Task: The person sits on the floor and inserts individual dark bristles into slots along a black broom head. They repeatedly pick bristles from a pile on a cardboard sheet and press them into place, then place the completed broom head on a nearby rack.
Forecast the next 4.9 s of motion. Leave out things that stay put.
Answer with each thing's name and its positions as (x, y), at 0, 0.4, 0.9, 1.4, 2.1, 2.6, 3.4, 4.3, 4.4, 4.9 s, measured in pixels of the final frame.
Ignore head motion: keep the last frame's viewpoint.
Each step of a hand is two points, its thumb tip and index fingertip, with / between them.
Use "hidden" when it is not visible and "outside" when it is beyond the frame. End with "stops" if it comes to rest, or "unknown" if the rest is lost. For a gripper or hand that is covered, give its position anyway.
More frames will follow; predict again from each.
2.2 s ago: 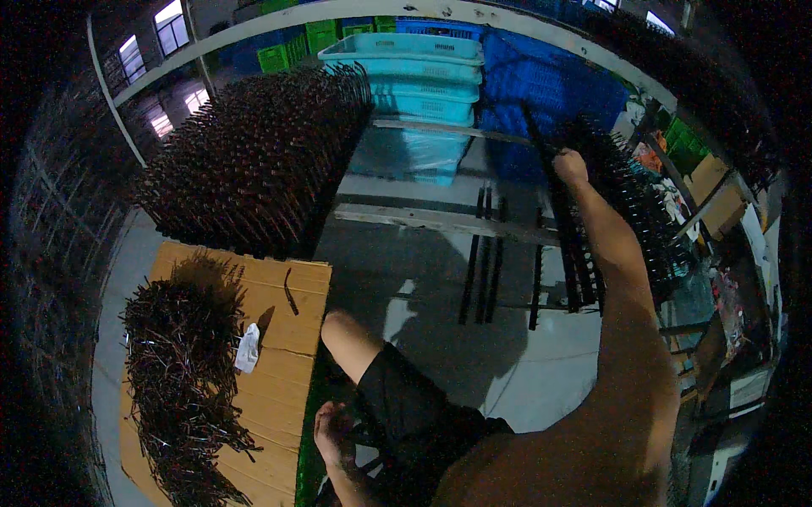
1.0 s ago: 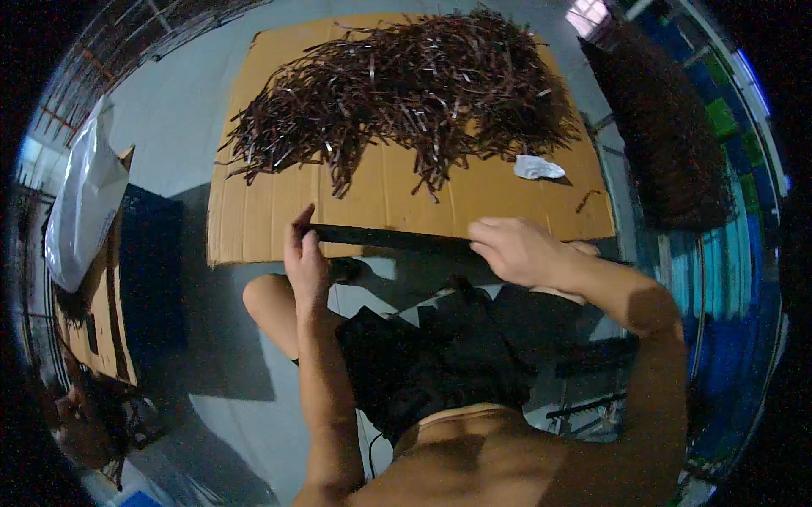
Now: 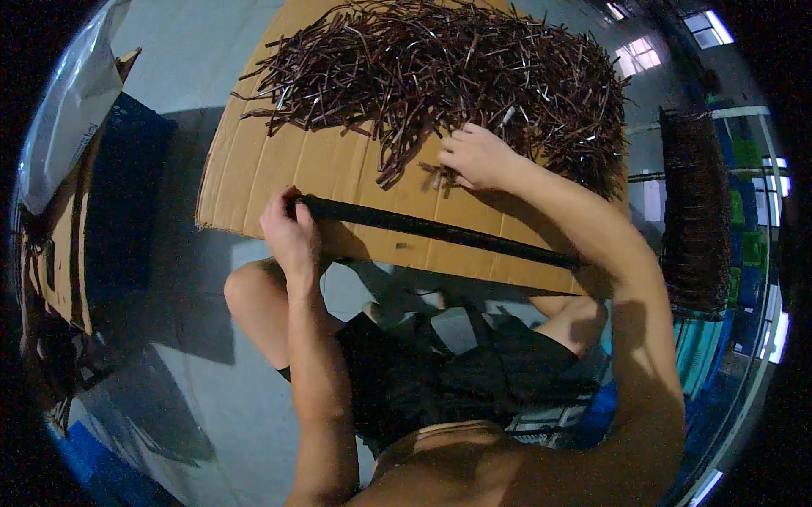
long black slotted strip: (438, 231) (437, 233) (438, 236) (443, 236) (452, 235) (452, 235) (460, 236) (447, 231) (449, 231) (460, 237)
curved dark brown bristle: hidden hidden hidden hidden (421, 162) (358, 169) (361, 156) (316, 154) (317, 153) (343, 151)
left hand: (296, 203)/(295, 194) (333, 206)/(329, 201) (345, 213)/(340, 207) (352, 215)/(349, 209) (343, 204)/(332, 201) (342, 202)/(337, 205) (338, 205)/(333, 207) (345, 202)/(334, 199) (345, 200)/(334, 199) (363, 197)/(355, 195)
right hand: (461, 175)/(451, 159) (428, 133)/(430, 112) (390, 170)/(401, 168) (389, 163)/(400, 151) (426, 189)/(429, 190) (346, 186)/(349, 174) (345, 190)/(344, 186) (453, 159)/(457, 143) (453, 162)/(455, 147) (452, 128)/(457, 125)

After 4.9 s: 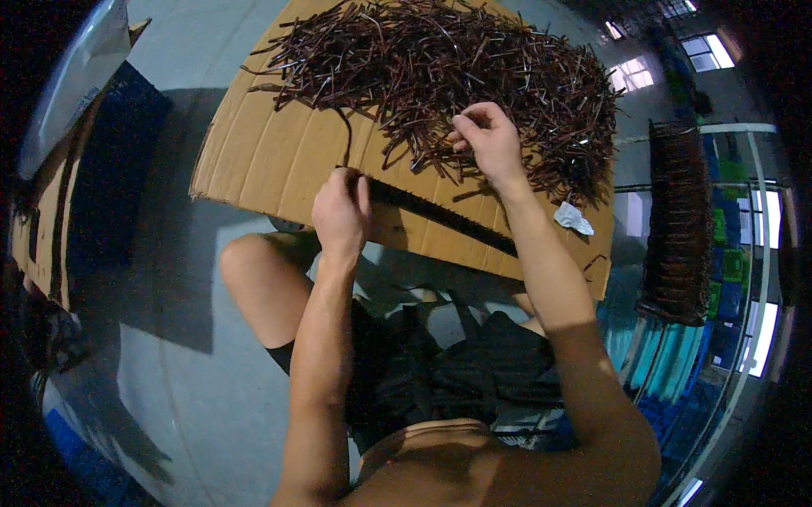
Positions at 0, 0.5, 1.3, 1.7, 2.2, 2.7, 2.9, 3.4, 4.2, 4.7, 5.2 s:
long black slotted strip: (457, 223) (447, 220) (456, 220) (447, 217) (446, 220) (452, 220) (451, 219) (440, 214) stops
curved dark brown bristle: (348, 131) (323, 130) (324, 130) (320, 127) (323, 128) (322, 129) (321, 129) (310, 124) stops
curved dark brown bristle: hidden hidden (364, 143) (339, 131) (342, 133) (341, 134) (339, 134) (328, 129) stops
curved dark brown bristle: hidden hidden hidden hidden hidden (380, 149) (381, 147) (351, 134) stops
curved dark brown bristle: hidden hidden hidden hidden hidden hidden hidden hidden hidden (424, 168) (389, 149)
left hand: (363, 178)/(355, 175) (344, 172)/(332, 170) (343, 174)/(339, 175) (347, 176)/(339, 173) (359, 175)/(347, 170) (356, 175)/(349, 172) (354, 176)/(348, 173) (350, 174)/(342, 178) (368, 179)/(358, 178) stops
right hand: (456, 118)/(459, 116) (493, 186)/(493, 184) (351, 157)/(354, 148) (412, 128)/(412, 116) (434, 126)/(439, 122) (362, 156)/(368, 154) (370, 157)/(372, 155) (436, 151)/(435, 137) (474, 152)/(472, 144) (443, 171)/(441, 162) (379, 157)/(376, 150)

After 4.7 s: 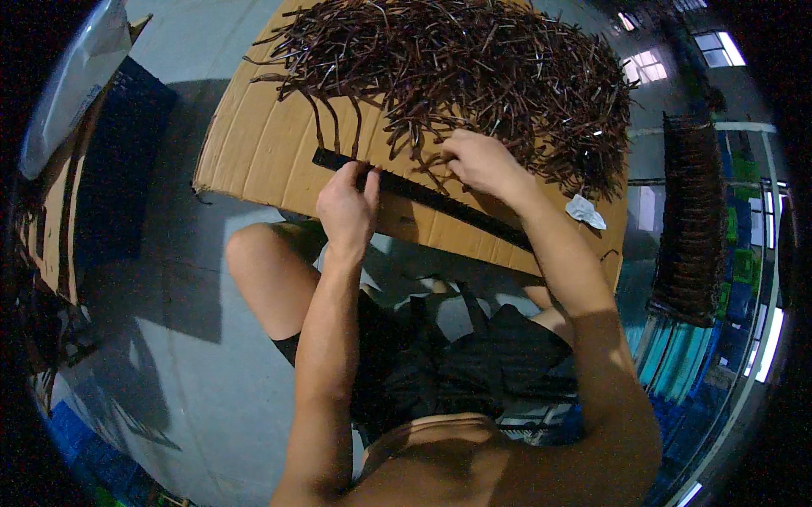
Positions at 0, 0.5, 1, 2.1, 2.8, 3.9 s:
curved dark brown bristle: (316, 117) (320, 116) (317, 115) (309, 116) (281, 106) (288, 105)
curved dark brown bristle: (336, 120) (339, 120) (338, 120) (327, 121) (297, 109) (303, 109)
curved dark brown bristle: (359, 125) (362, 124) (362, 124) (349, 125) (317, 113) (325, 113)
curved dark brown bristle: (435, 157) (399, 137) (398, 140) (372, 131) (340, 119) (349, 118)
curved dark brown bristle: hidden hidden hidden (415, 147) (364, 126) (373, 126)
left hand: (376, 168)/(365, 167) (374, 167)/(367, 168) (373, 167)/(366, 174) (386, 176)/(378, 181) (373, 171)/(367, 167) (382, 169)/(377, 173)
right hand: (455, 161)/(452, 151) (388, 145)/(385, 139) (387, 149)/(385, 146) (396, 159)/(396, 155) (493, 150)/(495, 131) (398, 151)/(396, 146)

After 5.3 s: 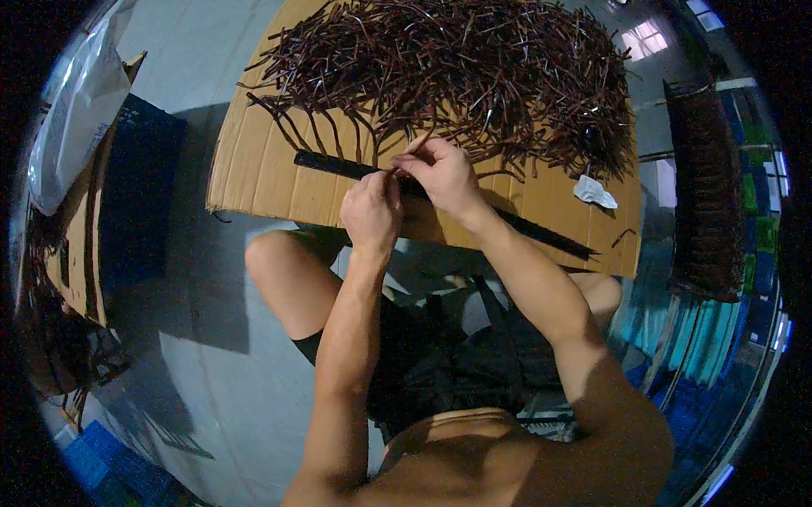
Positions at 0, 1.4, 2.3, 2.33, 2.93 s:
long black slotted strip: (438, 196) (430, 190) (415, 188) stops
curved dark brown bristle: (277, 122) (247, 123) (238, 117) stops
curved dark brown bristle: (292, 123) (260, 125) (249, 119) stops
curved dark brown bristle: (312, 124) (276, 125) (264, 119) stops
curved dark brown bristle: (335, 127) (294, 126) (283, 121) stops
curved dark brown bristle: (357, 131) (316, 128) (305, 124) stops
curved dark brown bristle: (376, 136) (333, 133) (321, 127) stops
curved dark brown bristle: (417, 146) (358, 136) (346, 132) stops
right hand: (399, 156)/(402, 154) (382, 165)/(385, 156) (399, 141)/(401, 140) (400, 141)/(401, 140) (389, 149)/(392, 146)

